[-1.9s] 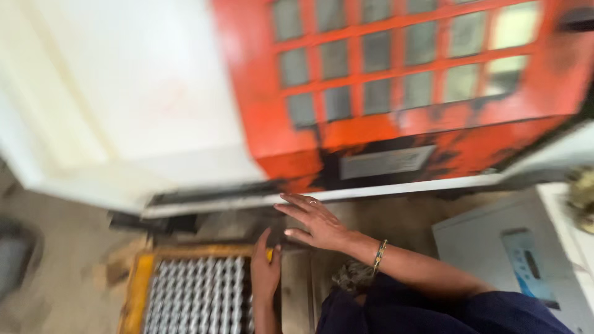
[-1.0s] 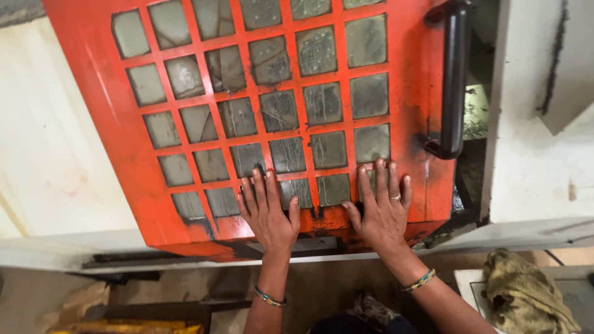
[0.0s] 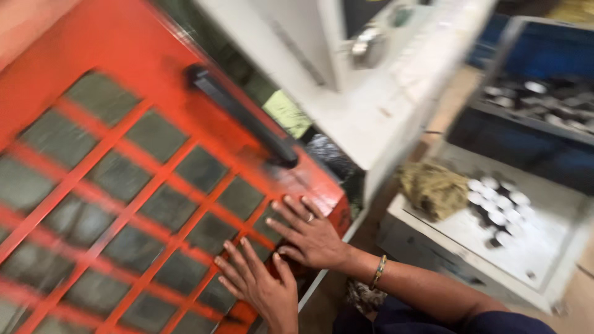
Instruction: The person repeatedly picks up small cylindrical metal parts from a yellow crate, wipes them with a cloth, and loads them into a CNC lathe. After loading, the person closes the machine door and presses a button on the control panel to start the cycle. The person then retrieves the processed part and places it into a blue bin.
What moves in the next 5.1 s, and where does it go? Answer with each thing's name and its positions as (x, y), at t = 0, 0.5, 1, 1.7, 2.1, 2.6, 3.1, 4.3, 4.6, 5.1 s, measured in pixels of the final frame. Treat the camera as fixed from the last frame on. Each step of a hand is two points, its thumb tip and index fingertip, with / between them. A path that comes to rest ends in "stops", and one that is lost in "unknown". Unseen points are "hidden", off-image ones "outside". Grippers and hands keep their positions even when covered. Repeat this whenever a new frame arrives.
small steel cylinder: hidden (513, 241) (515, 234) (468, 214) (439, 210) (400, 211) (357, 235) (328, 279) (321, 291) (332, 289)
left hand: (276, 253)/(243, 238) (381, 219)/(370, 188) (430, 234)/(438, 205) (441, 227)/(443, 208) (424, 223)/(421, 203) (388, 222)/(381, 202) (361, 242)/(346, 224) (347, 279)/(317, 256) (345, 280)/(317, 261) (351, 279)/(324, 260)
right hand: (278, 251)/(268, 217) (406, 209)/(422, 180) (486, 249)/(496, 239) (451, 222)/(456, 212) (434, 217)/(432, 197) (402, 219)/(393, 196) (375, 230)/(360, 206) (358, 254)/(347, 232) (349, 265)/(330, 242) (353, 265)/(338, 243)

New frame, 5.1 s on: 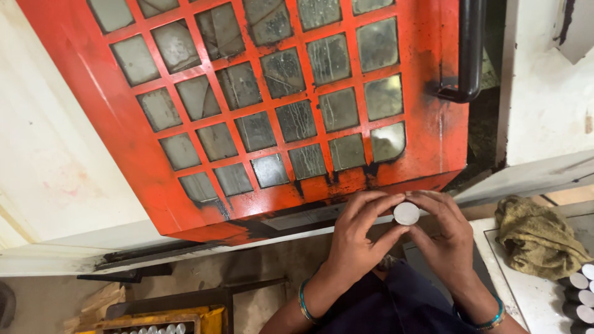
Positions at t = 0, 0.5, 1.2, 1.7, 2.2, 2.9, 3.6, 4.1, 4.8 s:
small steel cylinder: (407, 213) (406, 213) (409, 211) (407, 214) (395, 220) (367, 215) (394, 194) (397, 165) (388, 168)
left hand: (407, 229)/(400, 196) (403, 229)/(397, 203) (400, 226)/(398, 202) (395, 225)/(389, 187) (385, 228)/(389, 202) (356, 226)/(360, 200) (385, 209)/(383, 183) (352, 187)/(335, 162) (359, 182)/(345, 157)
right hand: (407, 226)/(413, 197) (402, 226)/(409, 197) (404, 223)/(410, 196) (400, 226)/(408, 200) (393, 236)/(407, 208) (368, 233)/(377, 210) (392, 205)/(393, 176) (390, 174)/(399, 151) (387, 173)/(391, 155)

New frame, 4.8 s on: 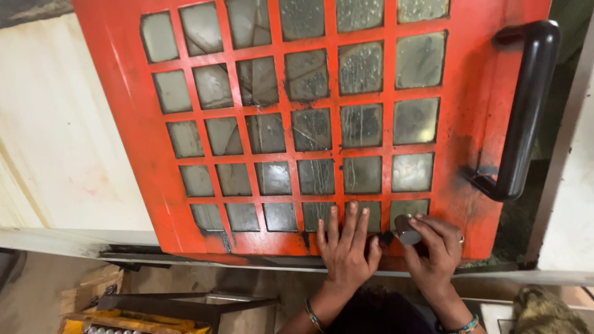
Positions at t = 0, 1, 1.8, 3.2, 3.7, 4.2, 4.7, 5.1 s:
orange sliding lathe door with grid window and black handle: (288, 132) (288, 132) (288, 132) (288, 132) (288, 132) (242, 135) (111, 137) (76, 144)
small steel cylinder: (407, 231) (409, 230) (409, 231) (435, 228) (453, 229) (408, 224) (320, 229) (321, 206)
left hand: (374, 238)/(364, 209) (374, 242)/(376, 218) (375, 243)/(376, 216) (439, 187)/(440, 158) (514, 165)/(505, 161) (443, 164)/(442, 162) (274, 160)/(280, 162) (232, 165)/(237, 164)
right hand: (405, 235)/(413, 220) (402, 236)/(414, 220) (404, 235)/(414, 220) (428, 238)/(447, 219) (440, 234)/(461, 219) (399, 231)/(412, 214) (317, 236)/(316, 225) (320, 210)/(319, 199)

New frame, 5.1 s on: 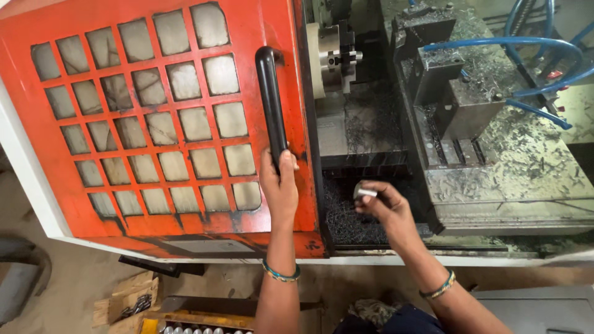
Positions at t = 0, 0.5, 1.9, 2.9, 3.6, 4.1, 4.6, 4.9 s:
orange sliding lathe door with grid window and black handle: (144, 131) (129, 151) (85, 130) (88, 130) (89, 132) (91, 131) stops
small steel cylinder: (366, 193) (363, 98) (351, 76) (342, 72) (341, 69) stops
small steel cylinder with shiny end: (356, 57) (356, 57) (343, 62) (356, 73) stops
left hand: (286, 151)/(289, 151) (269, 182)/(265, 174) (235, 217)/(235, 206) (246, 221)/(244, 208) (249, 226)/(246, 212) (250, 228)/(247, 216) (247, 226)/(246, 214) (251, 222)/(248, 212)
right hand: (366, 197)/(363, 187) (364, 103)/(367, 95) (346, 76)/(345, 72) (349, 77)/(348, 78) (353, 75)/(352, 86) stops

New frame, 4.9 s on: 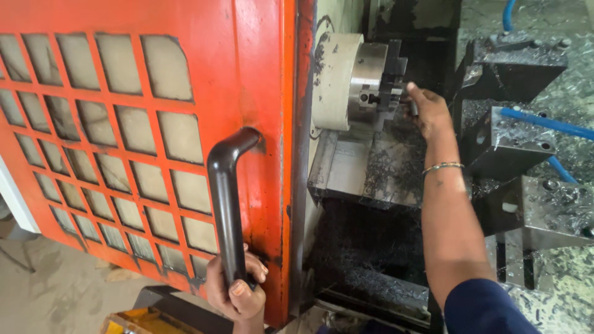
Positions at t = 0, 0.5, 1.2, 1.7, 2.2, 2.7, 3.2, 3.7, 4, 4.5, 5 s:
orange sliding lathe door with grid window and black handle: (79, 120) (86, 115) (124, 121) (312, 166) outside hidden hidden hidden hidden hidden hidden
small steel cylinder with shiny end: (413, 109) (415, 119) (532, 293) outside outside outside outside outside outside outside outside
left hand: (235, 284)/(240, 254) (247, 259)/(251, 228) (292, 230)/(302, 211) (458, 262)/(455, 223) outside outside outside outside outside outside outside
right hand: (409, 85)/(405, 93) (404, 109)/(403, 105) (507, 281)/(499, 272) outside outside outside outside outside outside outside outside

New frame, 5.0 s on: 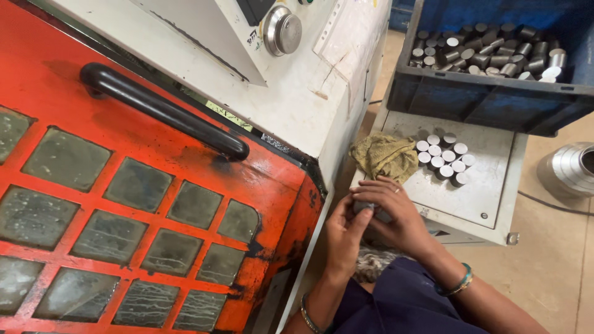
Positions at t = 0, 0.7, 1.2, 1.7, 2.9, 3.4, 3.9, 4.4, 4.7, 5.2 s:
small steel cylinder with shiny end: (365, 208) (340, 207) (305, 303) outside outside outside outside outside outside outside
left hand: (367, 211)/(364, 191) (347, 208)/(327, 194) (304, 325)/(290, 300) outside outside outside outside outside outside outside
right hand: (361, 218)/(358, 197) (346, 211)/(328, 198) (321, 305)/(301, 302) outside outside outside outside outside outside outside

